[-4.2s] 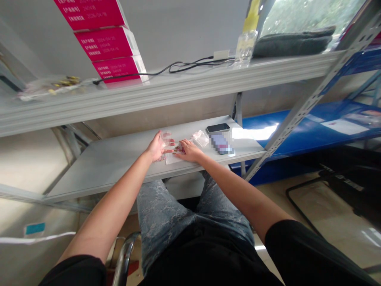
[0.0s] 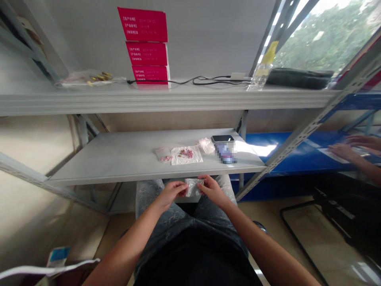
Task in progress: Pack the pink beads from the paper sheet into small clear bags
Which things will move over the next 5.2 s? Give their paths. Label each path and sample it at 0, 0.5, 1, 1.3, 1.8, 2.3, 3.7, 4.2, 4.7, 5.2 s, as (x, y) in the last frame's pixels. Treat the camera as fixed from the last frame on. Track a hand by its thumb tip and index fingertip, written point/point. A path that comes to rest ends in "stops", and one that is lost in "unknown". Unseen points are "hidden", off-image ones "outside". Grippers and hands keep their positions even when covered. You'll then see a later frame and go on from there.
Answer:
small clear plastic bag: (192, 188) (190, 191) (191, 196) (192, 197) (191, 196) (192, 195) (194, 195) (191, 188) (193, 193) (191, 191)
left hand: (189, 186)/(188, 191) (192, 190)/(190, 193) (195, 193)/(192, 198) (194, 193)/(193, 198) (194, 193)/(192, 199) (193, 196)/(193, 199) (194, 191)/(193, 198) (188, 187)/(186, 193) (199, 202)/(198, 181) (197, 196)/(195, 182)
right hand: (197, 184)/(198, 179) (192, 193)/(194, 197) (191, 196)/(194, 202) (192, 194)/(193, 203) (193, 196)/(193, 203) (192, 193)/(193, 201) (195, 194)/(196, 200) (198, 189)/(198, 194) (195, 191)/(197, 197) (194, 188)/(199, 195)

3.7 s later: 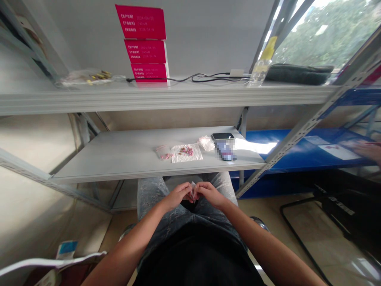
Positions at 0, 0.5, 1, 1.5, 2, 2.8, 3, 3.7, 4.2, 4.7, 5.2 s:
small clear plastic bag: (193, 191) (191, 185) (193, 190) (191, 188) (189, 194) (187, 187) (171, 171) (179, 148) (180, 145) (172, 133) (184, 145)
left hand: (194, 188)/(193, 195) (188, 184)/(186, 190) (199, 199)/(197, 178) (197, 193)/(195, 179) (194, 185)/(196, 179) (189, 180)/(192, 179) (176, 165)/(178, 162) (178, 154)/(180, 150) (179, 148)/(182, 145) (174, 127)/(178, 130) (181, 135)/(190, 137)
right hand: (195, 191)/(196, 196) (198, 186)/(198, 191) (195, 188)/(197, 193) (194, 185)/(199, 192) (195, 189)/(191, 187) (197, 186)/(197, 177) (202, 169)/(201, 164) (181, 157)/(183, 145) (180, 157)/(183, 146) (180, 157)/(183, 144) (186, 135)/(185, 141)

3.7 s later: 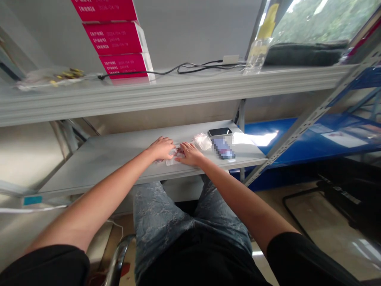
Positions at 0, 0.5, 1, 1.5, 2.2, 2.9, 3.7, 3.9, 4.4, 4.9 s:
small clear plastic bag: (173, 150) (174, 147) (163, 135) (177, 146) (194, 139) (197, 137) hidden hidden hidden hidden
small clear plastic bag: hidden hidden hidden hidden hidden hidden (148, 152) (154, 149) (181, 151) (183, 154)
left hand: (173, 156)/(175, 152) (173, 150)/(176, 146) (164, 128)/(170, 130) (172, 136)/(183, 138) (169, 147)/(168, 142) (159, 158)/(159, 155) (143, 153)/(145, 153) (145, 148)/(148, 148) (171, 147)/(173, 148) (176, 149)/(175, 147)
right hand: (176, 160)/(178, 145) (175, 160)/(178, 147) (175, 160)/(177, 145) (178, 136)/(179, 141) (197, 131)/(196, 135) (202, 137)/(201, 137) (189, 150)/(188, 152) (190, 149)/(189, 150) (187, 148)/(188, 154) (186, 151)/(189, 157)

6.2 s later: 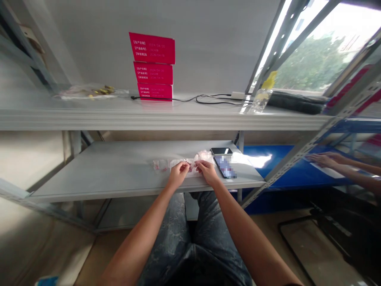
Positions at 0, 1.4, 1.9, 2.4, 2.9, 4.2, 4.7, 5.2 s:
small clear plastic bag: (192, 168) (190, 169) (191, 170) (190, 170) (190, 169) (195, 173) (194, 176) (190, 171)
left hand: (189, 166)/(190, 167) (188, 169)/(190, 169) (188, 169)/(192, 169) (189, 168)/(190, 169) (188, 167)/(191, 168) (190, 174)/(189, 179) (200, 186)/(199, 168) (191, 173)/(193, 172)
right hand: (197, 162)/(195, 165) (191, 168)/(190, 171) (191, 169)/(191, 171) (192, 168)/(190, 171) (192, 168)/(191, 169) (197, 174)/(199, 179) (197, 172)/(197, 177) (196, 172)/(194, 171)

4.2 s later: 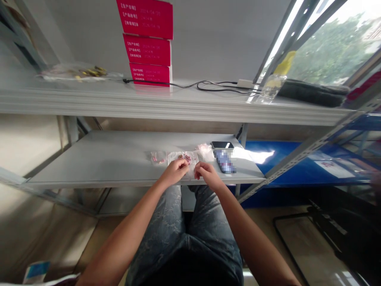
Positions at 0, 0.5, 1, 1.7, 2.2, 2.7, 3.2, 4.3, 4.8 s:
small clear plastic bag: (192, 167) (190, 170) (187, 165) (172, 160) (178, 157) (179, 155) (179, 155) (176, 151) (182, 162)
left hand: (187, 168)/(185, 173) (196, 181)/(196, 162) (188, 167)/(190, 166) (177, 157)/(179, 158) (179, 163)/(177, 159) (177, 161)/(180, 156) (175, 160)/(181, 157) (175, 140)/(181, 145) (180, 156)/(181, 155)
right hand: (194, 169)/(196, 174) (194, 166)/(194, 171) (193, 167)/(191, 165) (190, 169)/(193, 158) (178, 166)/(184, 153) (178, 166)/(183, 153) (178, 166)/(183, 152) (179, 165)/(185, 149) (190, 157)/(186, 159)

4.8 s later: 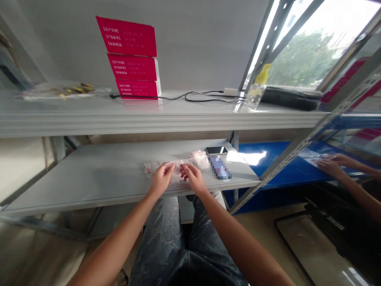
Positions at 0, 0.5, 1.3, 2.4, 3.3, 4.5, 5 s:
small clear plastic bag: (177, 172) (197, 158) (198, 159) hidden hidden hidden hidden
small clear plastic bag: hidden hidden hidden (177, 190) (177, 186) (177, 189) (178, 204)
left hand: (174, 166)/(175, 164) (162, 168)/(163, 168) (157, 172)/(153, 166) (171, 183)/(175, 185) (171, 189)/(167, 176) (168, 188)/(167, 182) (179, 197)/(177, 204)
right hand: (184, 165)/(181, 168) (201, 155)/(200, 157) (204, 162)/(203, 159) (184, 182)/(186, 187) (186, 186)/(184, 185) (186, 186)/(188, 192) (177, 202)/(180, 206)

